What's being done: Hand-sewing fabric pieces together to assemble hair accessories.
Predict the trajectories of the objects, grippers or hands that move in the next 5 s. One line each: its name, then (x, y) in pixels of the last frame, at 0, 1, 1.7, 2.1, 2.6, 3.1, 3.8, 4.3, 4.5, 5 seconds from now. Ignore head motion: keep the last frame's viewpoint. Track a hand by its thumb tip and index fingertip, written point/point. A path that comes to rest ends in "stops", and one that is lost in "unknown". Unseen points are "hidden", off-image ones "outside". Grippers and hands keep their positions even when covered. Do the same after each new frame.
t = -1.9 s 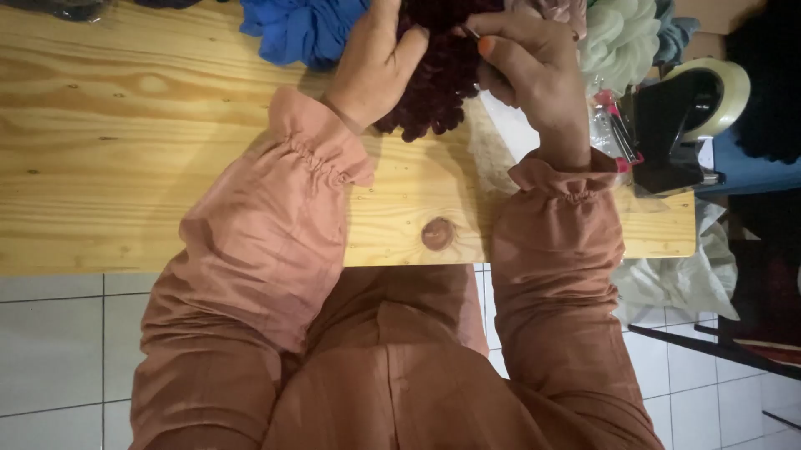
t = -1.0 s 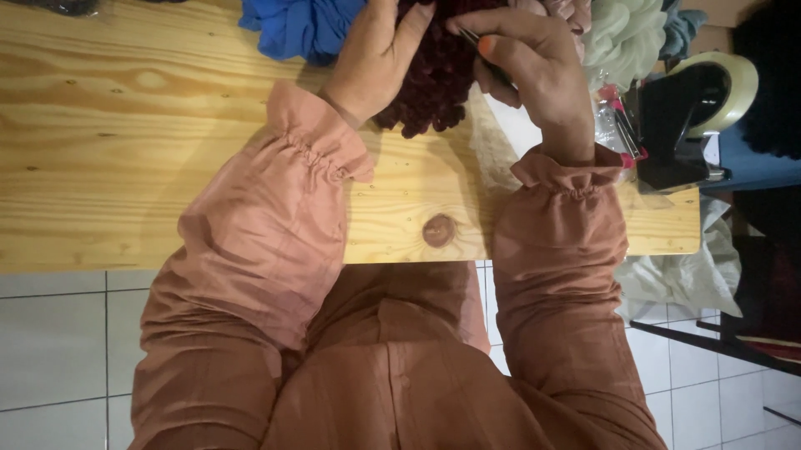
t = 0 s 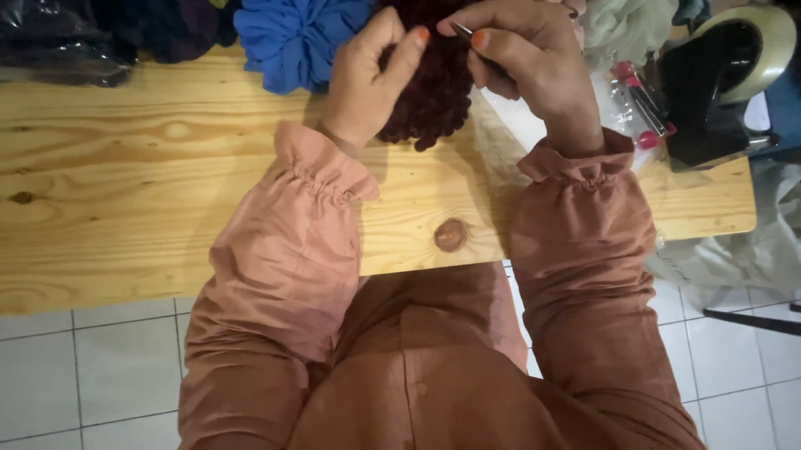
maroon ruffled scrunchie: (436, 75) (436, 65) (437, 75) (436, 74) (440, 78) (439, 66) outside (436, 9) (435, 30) (435, 31)
small metal thread snips: (476, 45) (480, 27) (461, 42) (479, 32) (464, 37) (484, 45) outside outside outside (478, 14)
left hand: (418, 33)/(388, 60) (418, 50)/outside (414, 59)/(423, 48) (423, 39)/(404, 56) (431, 51)/(405, 58) (420, 60)/(410, 13) outside outside outside outside
right hand: (475, 30)/(447, 32) (481, 36)/(466, 31) (476, 48)/(447, 39) (478, 27)/(453, 23) (467, 37)/(443, 38) (483, 34)/(454, 24) outside outside outside outside

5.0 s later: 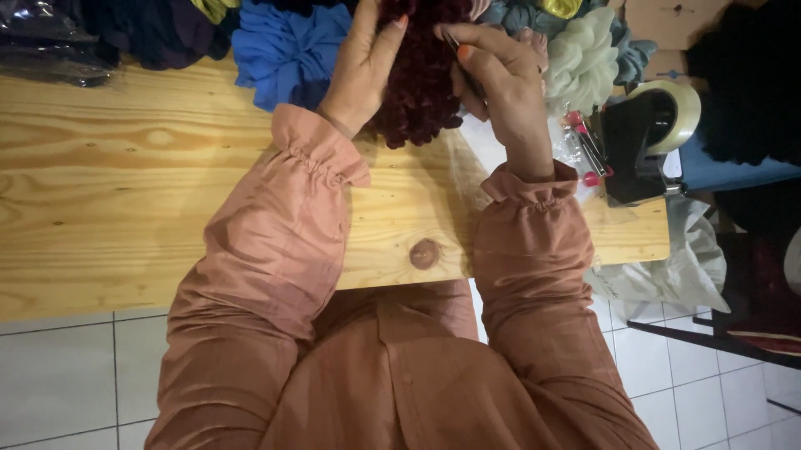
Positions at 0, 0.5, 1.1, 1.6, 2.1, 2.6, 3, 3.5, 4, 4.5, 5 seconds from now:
maroon ruffled scrunchie: (422, 69) (425, 73) (426, 77) (426, 73) (423, 83) (424, 83) (429, 86) (428, 78) stops
small metal thread snips: (463, 63) (462, 59) (452, 60) (475, 68) (453, 68) (454, 72) (456, 66) (459, 58) (465, 65) (447, 68) (452, 68)
left hand: (399, 17)/outside (409, 37)/(417, 17) (425, 55)/(406, 44) (395, 67)/(398, 36) (408, 46)/(407, 55) (414, 66)/(402, 47) (421, 75)/(410, 67) (416, 73)/(428, 38) (414, 70)/(420, 36) stops
right hand: (465, 46)/(439, 34) (462, 46)/(437, 29) (455, 55)/(434, 46) (476, 65)/(452, 57) (455, 65)/(432, 34) (457, 69)/(435, 63) (459, 59)/(436, 42) (462, 56)/(437, 36) (464, 56)/(446, 41) (450, 67)/(432, 58) (454, 67)/(434, 58)

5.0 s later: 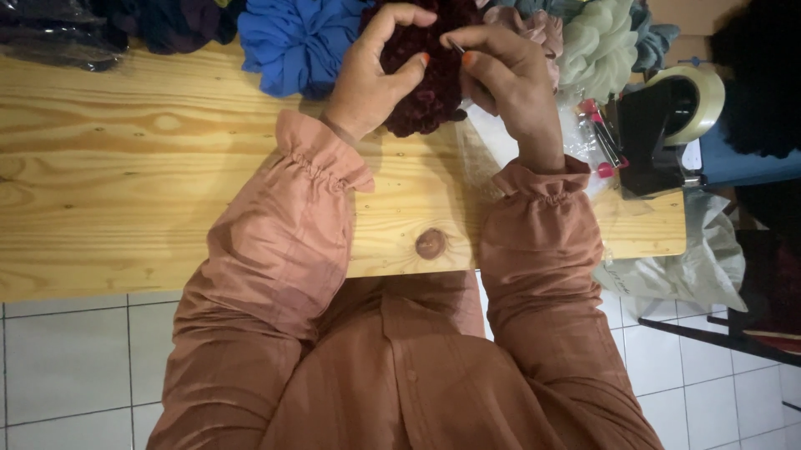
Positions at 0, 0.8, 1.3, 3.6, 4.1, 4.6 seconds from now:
maroon ruffled scrunchie: (434, 67) (435, 68) (425, 73) hidden (425, 85) (428, 90)
small metal thread snips: (463, 54) (486, 63) (469, 77) (456, 71) (466, 78) (466, 80)
left hand: (424, 56)/(430, 22) (411, 52)/(415, 22) (398, 61)/(401, 36) unknown
right hand: (465, 52)/(445, 44) (484, 53)/(461, 47) (464, 62)/(438, 58) (457, 54)/(476, 93) (467, 60)/(441, 59) (464, 58)/(440, 65)

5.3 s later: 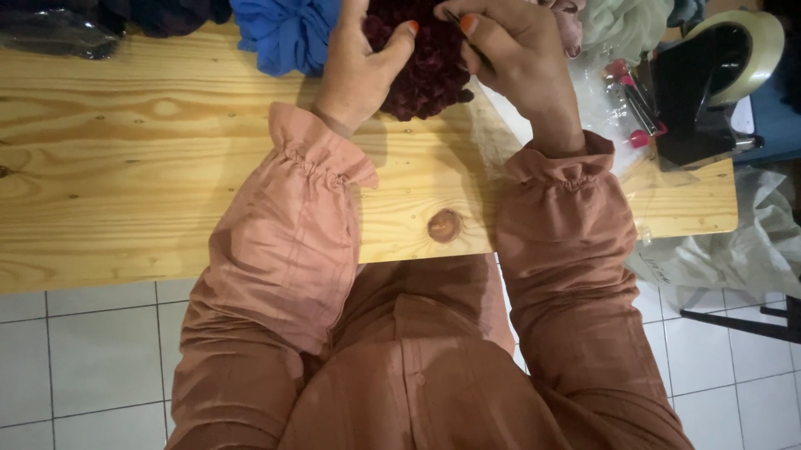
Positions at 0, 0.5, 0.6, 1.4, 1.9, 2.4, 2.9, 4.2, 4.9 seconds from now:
left hand: (412, 21)/outside (403, 3)/(397, 32) (415, 23)/(397, 34) (398, 39)/(409, 37) (406, 40)/(390, 44) (403, 27)/(395, 30) (401, 41)/(405, 43) (417, 36)/outside (409, 37)/outside
right hand: (464, 14)/(439, 19) (459, 13)/(431, 22) (459, 18)/(429, 19) (469, 7)/(481, 57) (455, 16)/(440, 32) (475, 20)/(491, 59) (466, 9)/(486, 61) (463, 23)/(440, 15) (473, 12)/(449, 14)

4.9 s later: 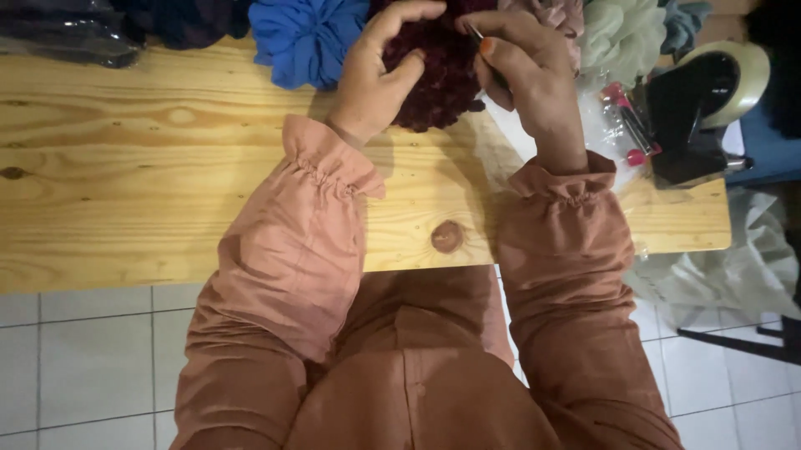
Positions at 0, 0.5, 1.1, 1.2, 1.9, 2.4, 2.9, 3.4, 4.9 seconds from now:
maroon ruffled scrunchie: (439, 65) (440, 70) (435, 67) (437, 70) (438, 75) (438, 79) stops
small metal thread snips: (487, 53) (469, 56) (480, 62) (479, 61) (469, 58) (461, 60) (479, 57) (465, 54) (478, 48)
left hand: (417, 56)/(440, 11) (427, 55)/(419, 40) (409, 56)/(413, 16) (408, 61)/(431, 39) (422, 47)/(389, 62) (417, 51)/(399, 50) (418, 57)/(424, 49) (421, 51)/(422, 22) (416, 53)/(413, 28)
right hand: (480, 35)/(457, 36) (470, 53)/(446, 44) (478, 53)/(452, 47) (477, 50)/(450, 41) (471, 53)/(444, 45) (471, 64)/(445, 48) (478, 45)/(487, 89) (473, 54)/(446, 51) (481, 46)/(489, 90)

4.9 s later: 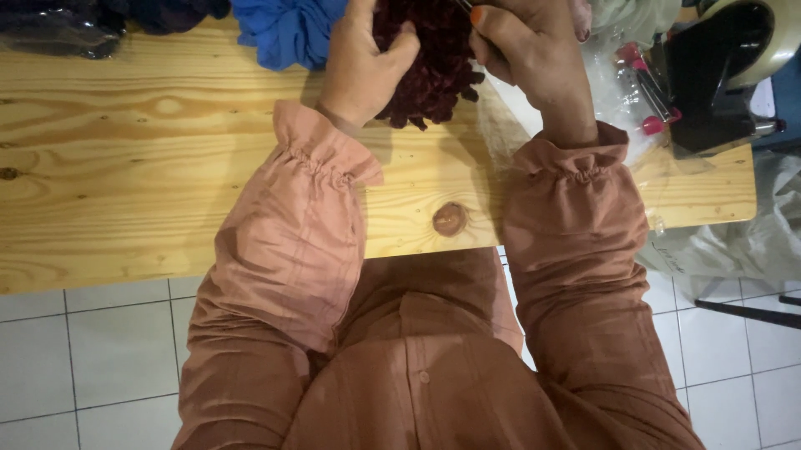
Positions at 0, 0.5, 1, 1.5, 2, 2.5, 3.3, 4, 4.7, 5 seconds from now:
small metal thread snips: (473, 14) (462, 23) (470, 25) (466, 29) (462, 35) (457, 26) (469, 25) (457, 25) (440, 52) (465, 30)
left hand: (409, 24)/outside (409, 26)/(419, 26) (402, 14)/outside (397, 21)/(417, 11) (437, 24)/(397, 37) (419, 35)/(400, 42) (402, 23)/outside (410, 17)/(394, 22) (420, 11)/(406, 11) (402, 6)/(398, 1)
right hand: (476, 12)/(487, 60) (470, 30)/(479, 65) (475, 22)/(446, 17) (467, 25)/(443, 31) (460, 18)/(427, 31) (462, 25)/(440, 17) (470, 15)/outside (457, 23)/(437, 7) (448, 53)/(419, 32) (466, 21)/(437, 14)

